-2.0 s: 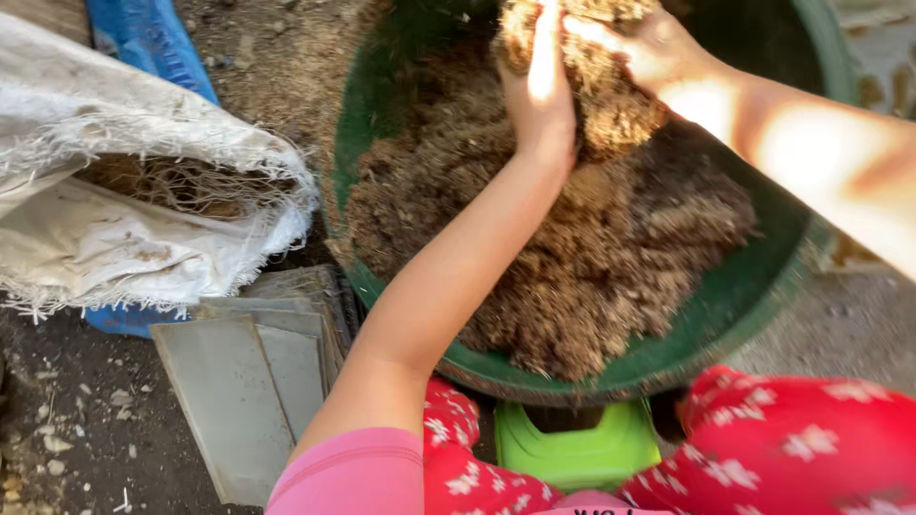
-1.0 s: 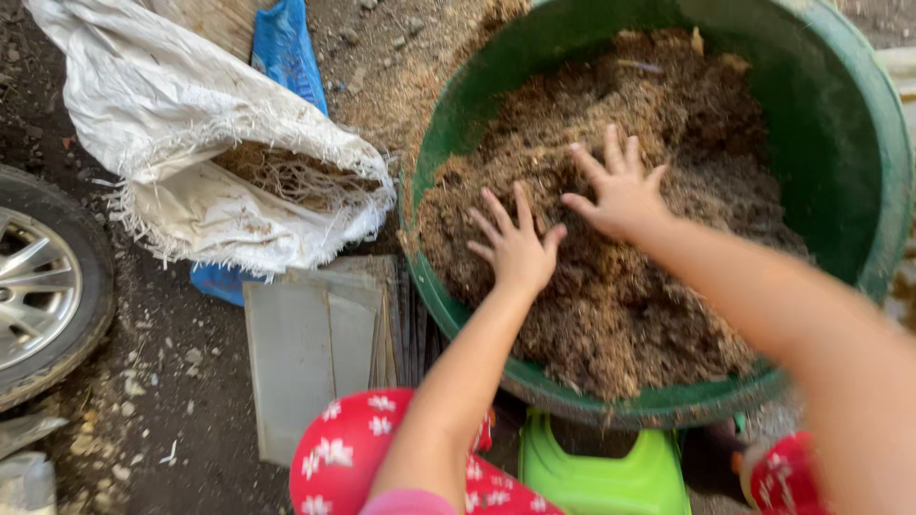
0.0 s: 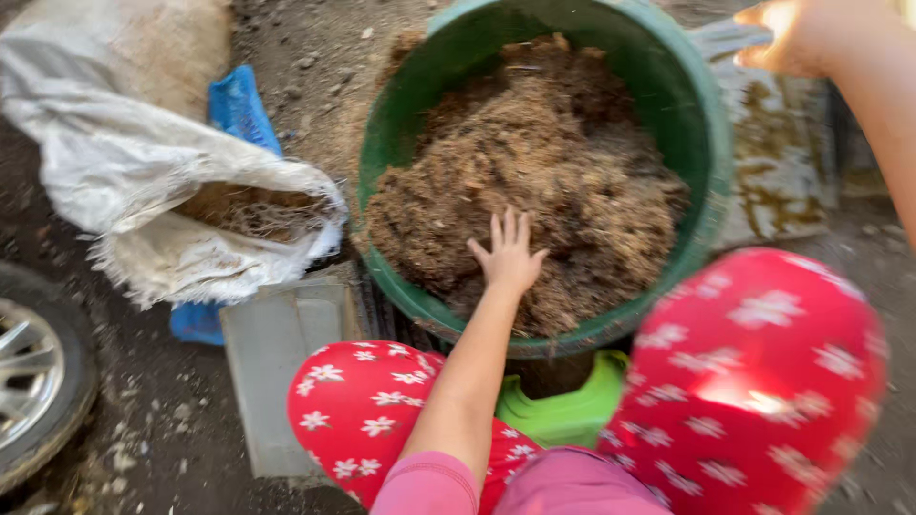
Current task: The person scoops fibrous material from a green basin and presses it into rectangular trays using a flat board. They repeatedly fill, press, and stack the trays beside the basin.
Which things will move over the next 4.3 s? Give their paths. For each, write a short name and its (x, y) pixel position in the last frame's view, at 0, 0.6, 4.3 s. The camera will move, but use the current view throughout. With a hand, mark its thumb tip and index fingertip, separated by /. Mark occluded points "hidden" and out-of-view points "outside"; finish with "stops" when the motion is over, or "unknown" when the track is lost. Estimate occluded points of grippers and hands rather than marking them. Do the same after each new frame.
stained rectangular metal tray: (770, 150) (770, 150) (600, 53)
left hand: (536, 251)/(519, 212) (502, 263)/(490, 214) (418, 177)/(393, 171)
right hand: (725, 70)/(729, 18) (787, 234)/(807, 221) outside

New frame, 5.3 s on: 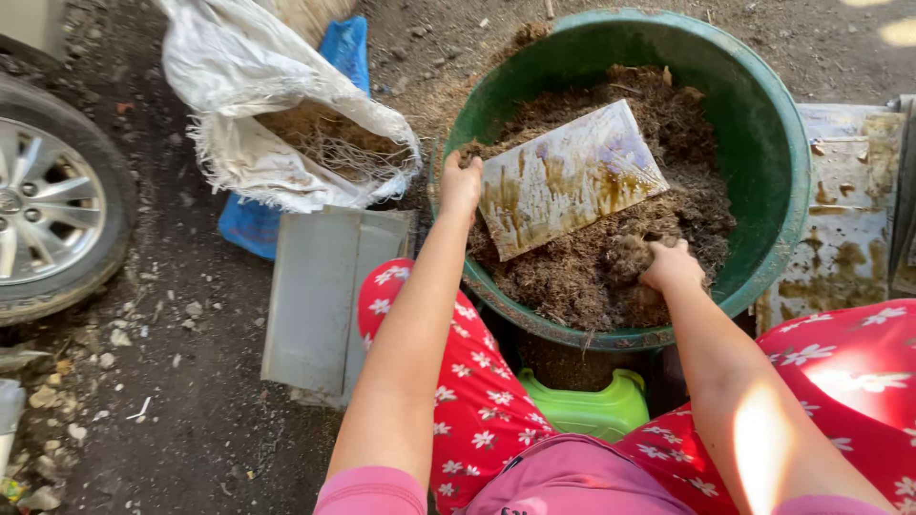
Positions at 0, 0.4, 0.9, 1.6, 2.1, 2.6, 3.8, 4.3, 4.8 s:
stained rectangular metal tray: (570, 179) (564, 178) (581, 193) (576, 209) (602, 207) (594, 218) (593, 204) (590, 217) (601, 199)
brown fibrous material: (608, 265) (592, 243) (586, 243) (593, 241) (580, 243) (585, 256) (596, 265) (583, 259) (595, 277)
left hand: (478, 157)/(455, 151) (484, 130)/(474, 118) (488, 241)/(471, 239) (503, 257)/(485, 245) (503, 261)/(478, 249) (509, 257)/(483, 243) (504, 252)/(476, 238) (503, 261)/(475, 250) (510, 239)/(492, 236)
right hand: (640, 282)/(648, 243) (563, 222)/(586, 179) (503, 242)/(502, 217) (607, 217)/(624, 192) (542, 191)/(532, 160) (599, 162)/(615, 131) (579, 231)/(602, 206) (603, 138)/(620, 118) (688, 234)/(710, 229)

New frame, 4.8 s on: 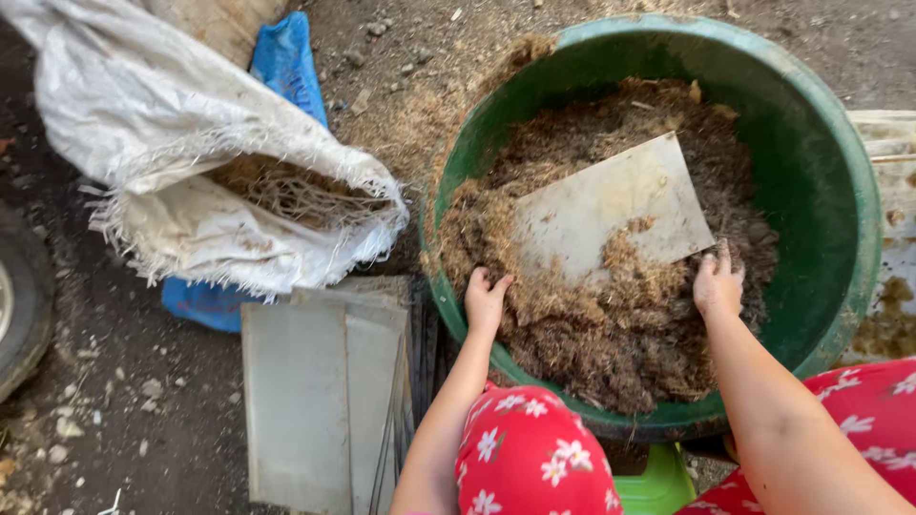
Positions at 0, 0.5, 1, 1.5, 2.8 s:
brown fibrous material: (608, 308) (621, 290) (614, 285) (622, 299) (622, 324)
left hand: (510, 271)/(487, 264) (535, 303)/(520, 282) (517, 308)/(518, 300) (512, 312)/(510, 293) (518, 309)/(496, 303)
right hand: (706, 252)/(726, 241) (634, 311)/(666, 268) (522, 300)/(502, 279) (497, 217)/(486, 195) (669, 222)/(705, 202)

